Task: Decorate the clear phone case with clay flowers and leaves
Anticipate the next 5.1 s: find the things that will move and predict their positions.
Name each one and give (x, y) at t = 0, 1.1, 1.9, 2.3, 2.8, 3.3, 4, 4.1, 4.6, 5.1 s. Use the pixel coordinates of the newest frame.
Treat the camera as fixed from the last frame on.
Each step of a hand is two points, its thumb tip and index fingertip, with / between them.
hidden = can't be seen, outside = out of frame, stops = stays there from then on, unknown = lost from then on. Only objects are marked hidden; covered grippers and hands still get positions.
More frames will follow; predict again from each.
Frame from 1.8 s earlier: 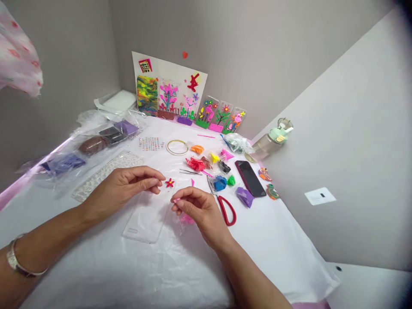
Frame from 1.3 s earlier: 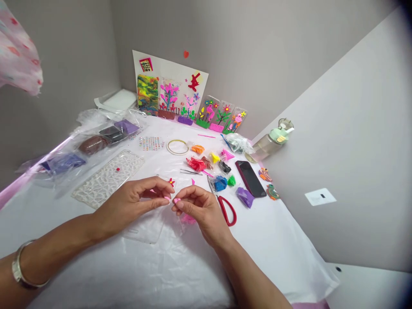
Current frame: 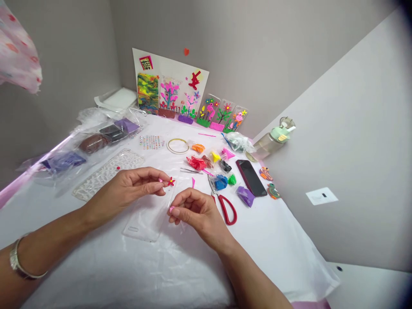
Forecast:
left hand: (165, 184)/(167, 182) (154, 179)/(143, 188) (152, 182)/(147, 186) (154, 182)/(152, 185) (150, 186)/(148, 191) (149, 187)/(147, 191) (150, 186)/(146, 190) (151, 187)/(148, 191) (152, 187)/(146, 191) (150, 189)/(144, 192)

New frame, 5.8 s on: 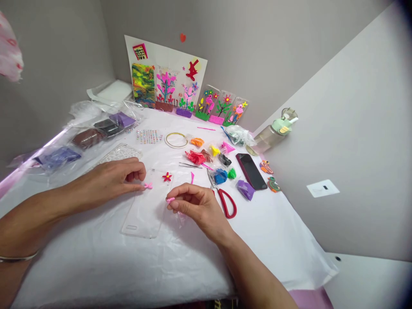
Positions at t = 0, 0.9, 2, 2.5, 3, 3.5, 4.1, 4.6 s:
small pinch of pink clay: (170, 200) (167, 199) (172, 201) (169, 195) (168, 198) (169, 198) (166, 194) (141, 185)
left hand: (146, 182)/(137, 184) (163, 197)/(165, 203) (161, 182)/(162, 190) (169, 197)/(173, 198) (166, 197)/(170, 204) (158, 169)/(159, 170) (145, 153)/(144, 162) (141, 147)/(140, 154)
right hand: (165, 206)/(169, 199) (161, 202)/(173, 198) (168, 197)/(169, 206) (166, 198)/(174, 196) (162, 201)/(174, 198) (165, 197)/(161, 196) (160, 193)/(167, 193) (132, 184)/(141, 186)

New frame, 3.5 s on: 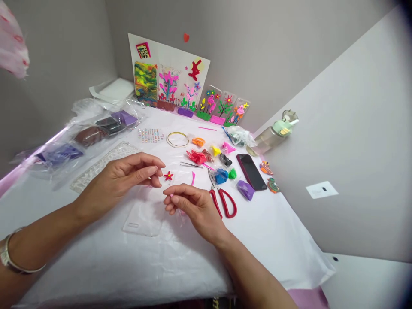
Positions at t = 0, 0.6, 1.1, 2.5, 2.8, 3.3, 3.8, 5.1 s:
small pinch of pink clay: (172, 197) (169, 193) (144, 183) hidden hidden hidden hidden hidden
left hand: (161, 168)/(162, 169) (149, 151)/(147, 161) (145, 146)/(144, 153) (140, 144)/(141, 145) (142, 146)/(142, 149) (143, 150)/(141, 151) (142, 148)/(146, 155) (171, 194)/(172, 196)
right hand: (168, 195)/(163, 194) (163, 191)/(169, 192) (136, 182)/(145, 184) (155, 187)/(152, 192) (153, 187)/(151, 194) (155, 186)/(153, 193) (154, 185)/(153, 193) (177, 209)/(178, 201)

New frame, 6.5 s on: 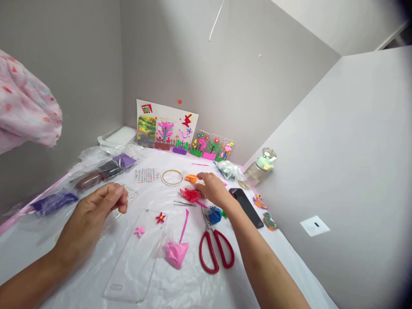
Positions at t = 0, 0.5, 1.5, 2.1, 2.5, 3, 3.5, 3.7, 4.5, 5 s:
bag of orange clay: (191, 179) (187, 178) (160, 211) (158, 211) (176, 189) (192, 179) (157, 209) (157, 208) (163, 202) (167, 199)
left hand: (121, 187)/(119, 205) (133, 190)/(136, 191) (151, 214)/(151, 217) (151, 212)/(146, 220) (139, 194)/(137, 203) (145, 197)/(148, 194) (142, 203)/(137, 210) (142, 200)/(137, 207) (144, 208)/(148, 211) (146, 205)/(144, 207)
right hand: (197, 183)/(195, 180) (191, 183)/(184, 172) (161, 211)/(158, 213) (164, 211)/(158, 218) (173, 191)/(175, 192) (191, 179)/(189, 176) (153, 214)/(153, 210) (153, 212)/(153, 208) (158, 206)/(160, 202) (162, 199)/(167, 197)

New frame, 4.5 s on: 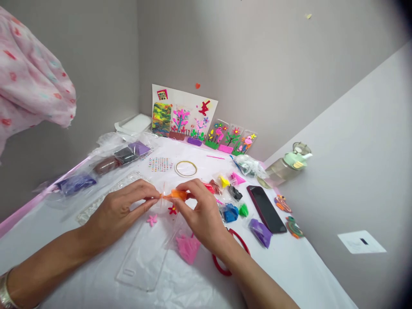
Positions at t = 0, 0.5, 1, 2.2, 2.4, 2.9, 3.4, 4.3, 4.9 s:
bag of orange clay: (177, 195) (182, 191) (189, 187) (205, 173) stops
left hand: (157, 199)/(161, 202) (159, 196)/(157, 197) (161, 201)/(158, 200) (156, 206)/(156, 210) (157, 211)/(148, 217) (154, 215)/(152, 220) (152, 216)/(154, 224) (153, 215)/(154, 221) (150, 211)/(151, 217)
right hand: (171, 198)/(174, 194) (176, 191)/(181, 189) (186, 184)/(188, 183) (189, 188)/(184, 188) (188, 189)/(183, 189) (188, 190)/(183, 190) stops

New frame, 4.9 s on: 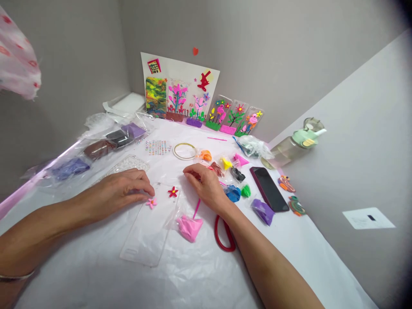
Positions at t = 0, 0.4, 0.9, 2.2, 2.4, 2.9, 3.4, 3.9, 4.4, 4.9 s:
pink clay flower: (151, 203) (154, 199) (163, 195) (170, 202) (169, 203) (167, 205) (168, 205) (170, 202) (168, 202) (167, 205)
left hand: (149, 194)/(151, 200) (152, 192)/(150, 199) (159, 190)/(159, 193) (170, 204)/(168, 206) (169, 200)/(169, 201) (168, 198)/(172, 198) (167, 199)/(165, 204) (168, 203)/(169, 196) (168, 200)/(168, 202) (169, 203)/(169, 205)
right hand: (187, 175)/(181, 175) (186, 172)/(181, 173) (165, 207)/(172, 195) (160, 211)/(174, 198) (159, 213)/(173, 199) (157, 214)/(171, 198) (153, 217)/(170, 191) (155, 216)/(170, 192) (165, 201)/(169, 202) (164, 203)/(171, 208)

